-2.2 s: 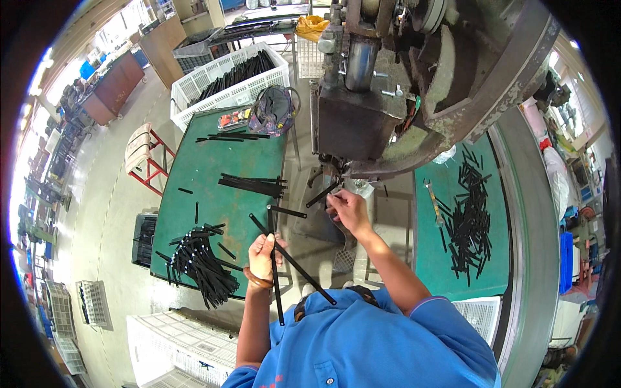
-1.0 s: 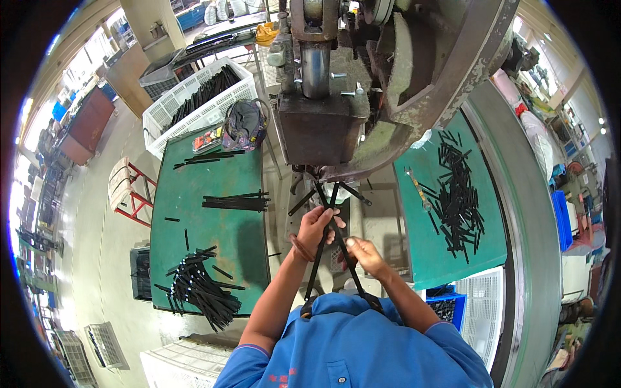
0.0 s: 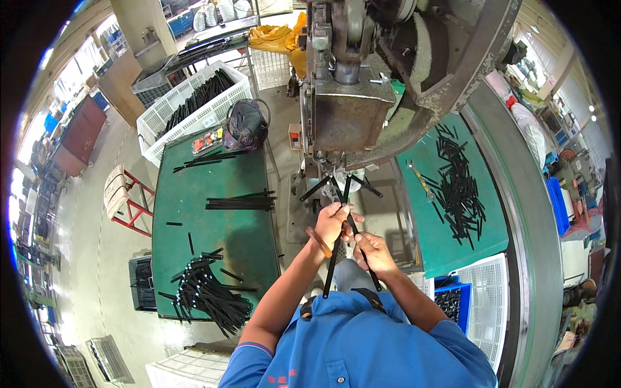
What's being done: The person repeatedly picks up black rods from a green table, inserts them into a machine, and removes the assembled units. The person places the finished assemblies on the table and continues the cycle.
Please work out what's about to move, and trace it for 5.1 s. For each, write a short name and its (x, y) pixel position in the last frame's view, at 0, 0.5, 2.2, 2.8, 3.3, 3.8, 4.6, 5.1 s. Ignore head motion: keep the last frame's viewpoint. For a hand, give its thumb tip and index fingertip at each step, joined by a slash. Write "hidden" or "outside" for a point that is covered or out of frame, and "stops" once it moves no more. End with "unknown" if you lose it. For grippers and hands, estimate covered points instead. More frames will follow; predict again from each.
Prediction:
crossed black rod assembly: (344, 208) (274, 267) hidden hidden hidden hidden hidden hidden
pair of long black rods: hidden hidden (240, 207) (330, 226) (328, 216) (327, 218) (332, 218) (332, 211)
left hand: (348, 205)/(354, 208) (269, 251)/(272, 255) (262, 285)/(255, 279) (331, 242)/(332, 234) (327, 192)/(335, 191) (329, 201)/(332, 202) (328, 202)/(334, 208) (324, 220)/(330, 218)
right hand: (358, 235)/(348, 242) (292, 274)/(295, 273) (264, 210)/(265, 208) (348, 167)/(346, 161) (346, 165)/(343, 157) (338, 179)/(338, 182) (336, 200)/(334, 202) (335, 189)/(337, 191)

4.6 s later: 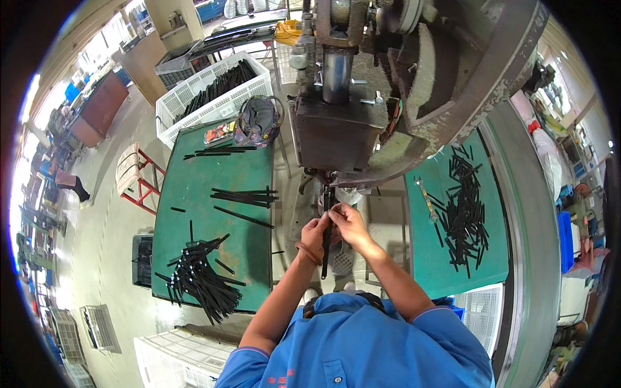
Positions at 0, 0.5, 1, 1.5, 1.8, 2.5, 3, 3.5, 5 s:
pair of long black rods: (327, 229) (327, 223) (324, 222) (324, 222) (323, 218) (320, 231) (315, 234) (311, 237) (321, 227)
left hand: (325, 213)/(331, 219) (318, 231)/(325, 229) (314, 230)/(321, 229) (315, 230)/(323, 228) (320, 217)/(326, 216) (321, 219)/(326, 224) (314, 220)/(317, 224) (309, 220)/(313, 224) (322, 217)/(327, 222)
right hand: (333, 212)/(332, 213) (332, 202)/(335, 203) (335, 219)/(337, 220) (336, 218)/(339, 219) (334, 246)/(338, 245) (328, 188)/(330, 188) (384, 210)/(384, 212) (461, 253)/(462, 250) (337, 209)/(343, 209)

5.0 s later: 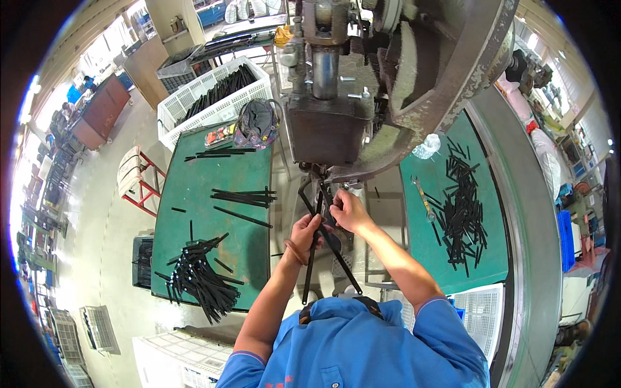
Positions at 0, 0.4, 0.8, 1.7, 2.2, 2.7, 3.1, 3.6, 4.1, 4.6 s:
pair of long black rods: (317, 225) (313, 224) (314, 224) (273, 256) (273, 258) (285, 246) (292, 237) (326, 216) stops
short black link: (328, 194) (309, 203) (317, 206) (285, 215) (283, 213) (304, 201) (307, 197) (345, 187) (327, 190) (324, 200)
short black link: hidden (340, 253) (336, 272) hidden hidden (308, 179) (303, 181) (290, 174) (279, 173) (271, 181)
left hand: (318, 215)/(323, 219) (320, 213)/(324, 219) (321, 213)/(325, 220) (273, 247)/(280, 252) (270, 252)/(278, 255) (283, 241)/(291, 246) (295, 232)/(302, 238) (331, 212)/(336, 221) stops
right hand: (332, 207)/(338, 207) (352, 232)/(354, 233) (356, 249)/(357, 251) (350, 149)/(350, 146) (342, 147)/(341, 144) (325, 192)/(324, 188) (324, 187)/(326, 190) (353, 236)/(344, 246) (334, 258)/(327, 266) (335, 254)/(329, 264)

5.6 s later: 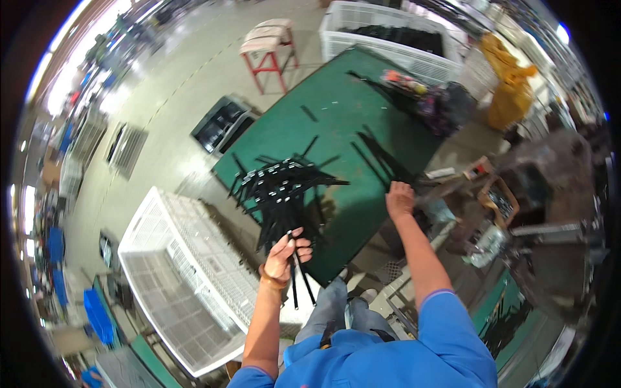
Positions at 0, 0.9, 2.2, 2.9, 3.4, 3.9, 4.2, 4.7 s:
pair of long black rods: (293, 250) (284, 184) hidden (360, 206) stops
short black link: hidden (294, 137) (444, 230) stops
short black link: hidden (238, 156) (421, 218) stops
pair of long black rods: (376, 167) (394, 246) (432, 289) (452, 274) (449, 274) (447, 274) (447, 275) (455, 270)
left hand: (291, 242)/(300, 231) (281, 196)/(293, 181) (427, 297)/(427, 297) (468, 263)/(469, 265) (462, 264)/(462, 268) (459, 265)/(460, 272) (453, 265)/(452, 272) (445, 270)/(446, 275)
right hand: (391, 192)/(394, 189) (406, 278)/(402, 285) (491, 243)/(493, 243) (488, 243)/(492, 241) (486, 247)/(487, 242) (474, 262)/(468, 260) (469, 269)/(460, 269) (480, 257)/(472, 260)

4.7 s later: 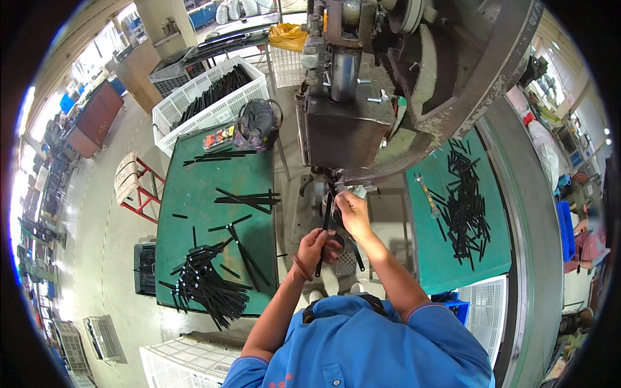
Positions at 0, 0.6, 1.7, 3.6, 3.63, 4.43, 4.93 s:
pair of long black rods: (332, 223) (330, 222) (325, 221) (323, 225) (326, 225) (317, 231) (322, 233)
left hand: (325, 231)/(333, 233) (322, 230)/(330, 232) (324, 213)/(335, 215) (326, 216)/(335, 218) (326, 216)/(335, 218) (316, 217)/(322, 221) (322, 221)/(326, 222)
right hand: (339, 196)/(338, 204) (342, 218)/(340, 226) (358, 207)/(355, 209) (344, 191)/(334, 178) (348, 191)/(339, 177) (454, 234)/(457, 232) (431, 218)/(432, 217)

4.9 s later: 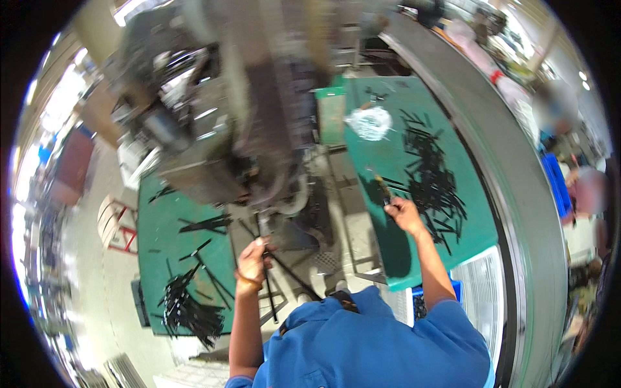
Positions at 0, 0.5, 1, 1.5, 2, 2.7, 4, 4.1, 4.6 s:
pair of long black rods: (263, 252) (261, 243) (262, 243) (262, 241) (232, 262) (231, 299) (249, 267) (250, 266) (265, 243)
short black link: (384, 192) (265, 211) (268, 218) (275, 215) (239, 223) (229, 265) (266, 235) (269, 235) (291, 219)
short black link: hidden hidden (310, 237) (324, 259) (269, 218) (255, 227) (247, 215) (247, 215) (236, 220)
left hand: (258, 241)/(267, 240) (257, 236)/(268, 236) (260, 234)/(271, 237) (262, 234)/(273, 238) (227, 252)/(240, 253) (225, 293)/(235, 290) (247, 261)/(260, 263) (247, 260)/(260, 262) (263, 240)/(277, 244)
right hand: (386, 210)/(388, 209) (271, 219)/(274, 218) (305, 235)/(309, 241) (322, 253)/(322, 260) (271, 221)/(272, 230) (267, 224)/(269, 226) (262, 203)/(265, 204) (261, 203)/(265, 204) (302, 210)/(302, 216)

